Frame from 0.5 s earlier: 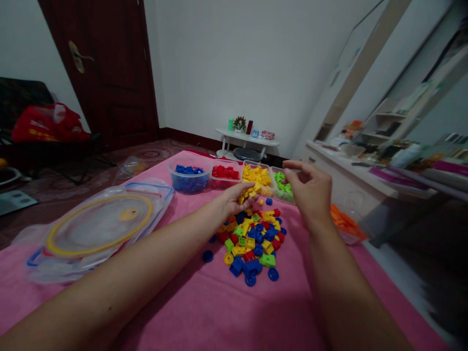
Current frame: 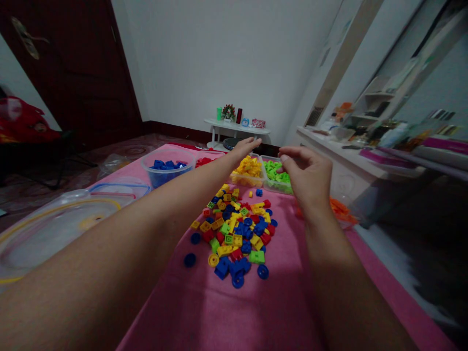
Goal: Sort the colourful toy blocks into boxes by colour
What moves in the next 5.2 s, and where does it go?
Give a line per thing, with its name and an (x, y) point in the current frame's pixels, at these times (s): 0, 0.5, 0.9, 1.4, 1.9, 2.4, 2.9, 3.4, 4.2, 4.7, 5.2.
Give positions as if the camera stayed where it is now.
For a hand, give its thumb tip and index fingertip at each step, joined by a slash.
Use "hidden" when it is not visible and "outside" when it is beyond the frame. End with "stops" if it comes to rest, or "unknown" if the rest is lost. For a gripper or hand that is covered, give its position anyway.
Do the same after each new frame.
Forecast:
handful of yellow blocks: hidden hidden hidden hidden hidden hidden (209, 185) hidden hidden (215, 191) (225, 201)
small yellow block: hidden hidden hidden (237, 195) (243, 188) (242, 187) (234, 192) (238, 190) (237, 195) (233, 200) hidden
left hand: (261, 141)/(259, 142) (244, 195)/(245, 190) (233, 202)/(241, 194) (234, 203)/(241, 195) (227, 189)/(233, 185) (234, 204)/(233, 200) (220, 173)/(225, 177) (227, 203)/(229, 198) (230, 202)/(232, 197) (221, 177)/(225, 181) (227, 170)/(237, 190)
right hand: (285, 156)/(280, 151) (250, 197)/(245, 184) (251, 201)/(244, 198) (239, 200)/(238, 192) (242, 194)/(243, 188) (242, 192)/(244, 186) (234, 197)/(236, 193) (238, 195)/(238, 190) (236, 200)/(235, 194) (232, 206)/(233, 202) (232, 188)/(237, 178)

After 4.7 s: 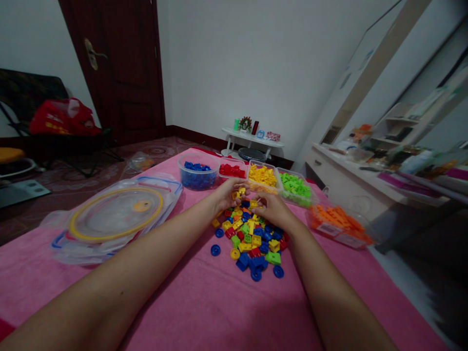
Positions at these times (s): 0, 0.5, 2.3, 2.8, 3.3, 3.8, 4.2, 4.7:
handful of yellow blocks: (239, 194) (248, 203) (250, 202) (264, 181) hidden hidden hidden hidden
left hand: (245, 182)/(248, 186) (253, 177)/(259, 195) (256, 190)/(260, 195) (268, 175)/(269, 177) (279, 165)/(277, 168) (247, 200)/(250, 196) (237, 180)/(238, 181) unknown
right hand: (253, 209)/(253, 206) (257, 192)/(261, 185) (275, 192)/(274, 193) (282, 200)/(278, 202) (281, 203)/(277, 202) (280, 204)/(277, 201) (258, 206)/(251, 197) (266, 201)/(264, 196)

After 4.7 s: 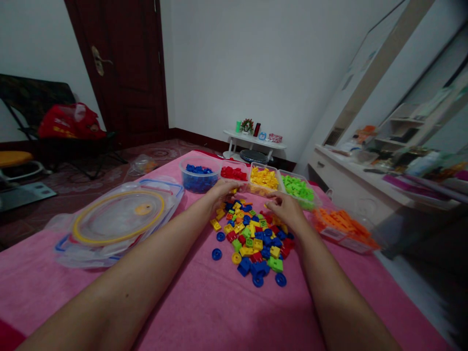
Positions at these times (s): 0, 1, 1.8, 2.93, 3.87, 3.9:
handful of yellow blocks: hidden hidden (254, 201) (235, 183) (238, 189) (238, 189)
right hand: (268, 204)/(266, 199) (278, 222)/(277, 217) (257, 196)/(260, 184) (248, 222)/(246, 225) unknown

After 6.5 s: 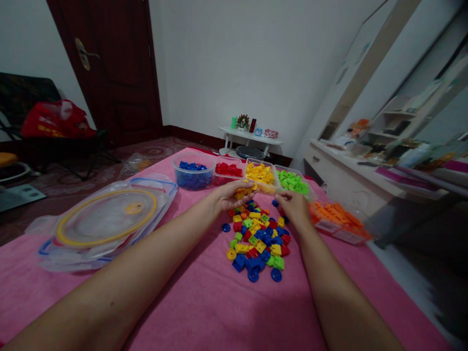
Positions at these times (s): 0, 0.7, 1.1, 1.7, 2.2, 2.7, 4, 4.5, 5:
handful of yellow blocks: (244, 193) (260, 175) hidden hidden hidden hidden hidden hidden hidden
handful of yellow blocks: hidden hidden hidden hidden hidden hidden (235, 194) (241, 197) (247, 200)
left hand: (252, 186)/(254, 185) (267, 171)/(265, 167) (280, 159)/(272, 150) (239, 191)/(238, 190) (216, 215)/(218, 209) (227, 200)/(229, 197) (249, 185)/(248, 188) (240, 209)/(244, 206) (255, 200)/(252, 202)
right hand: (276, 195)/(276, 196) (285, 199)/(282, 200) (284, 199)/(281, 200) (282, 199)/(280, 201) (282, 199)/(280, 200) (281, 199)/(280, 200) (279, 219)/(283, 219) (279, 220)/(277, 219) (278, 203)/(277, 200)

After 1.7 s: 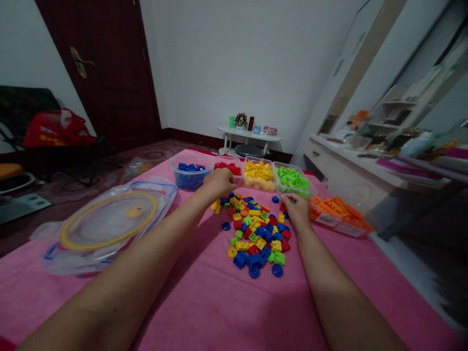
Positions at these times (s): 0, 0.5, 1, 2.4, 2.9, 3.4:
handful of yellow blocks: hidden hidden hidden (234, 193) (240, 196) (245, 198)
left hand: (238, 190)/(236, 188) (216, 214)/(218, 209) (226, 199)/(228, 196) (247, 183)/(246, 186) (239, 207)/(243, 204) (253, 197)/(251, 200)
right hand: (281, 196)/(280, 197) (281, 196)/(280, 197) (280, 196)/(279, 197) (278, 216)/(283, 215) (279, 217)/(277, 215) (277, 200)/(276, 196)

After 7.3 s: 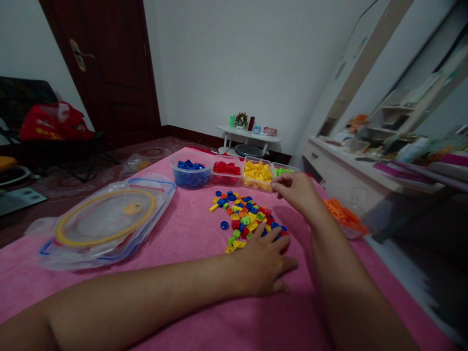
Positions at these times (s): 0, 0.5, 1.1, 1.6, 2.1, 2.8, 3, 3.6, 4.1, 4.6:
pile of mixed colour blocks: (249, 219) (248, 220) (231, 214) (231, 214) (233, 211) (227, 211) stops
left hand: (295, 289)/(296, 261) (254, 209)/(260, 202) (221, 175)/(230, 182) (213, 174)/(223, 183) (214, 174)/(222, 183) (215, 175)/(224, 184) stops
right hand: (274, 186)/(271, 188) (267, 188)/(264, 189) (240, 212)/(235, 211) (245, 230)/(243, 226) (225, 229)/(229, 212) (245, 212)/(239, 206) (241, 215)/(234, 209) (262, 194)/(262, 190) (264, 177)/(262, 174) (238, 203)/(232, 198)

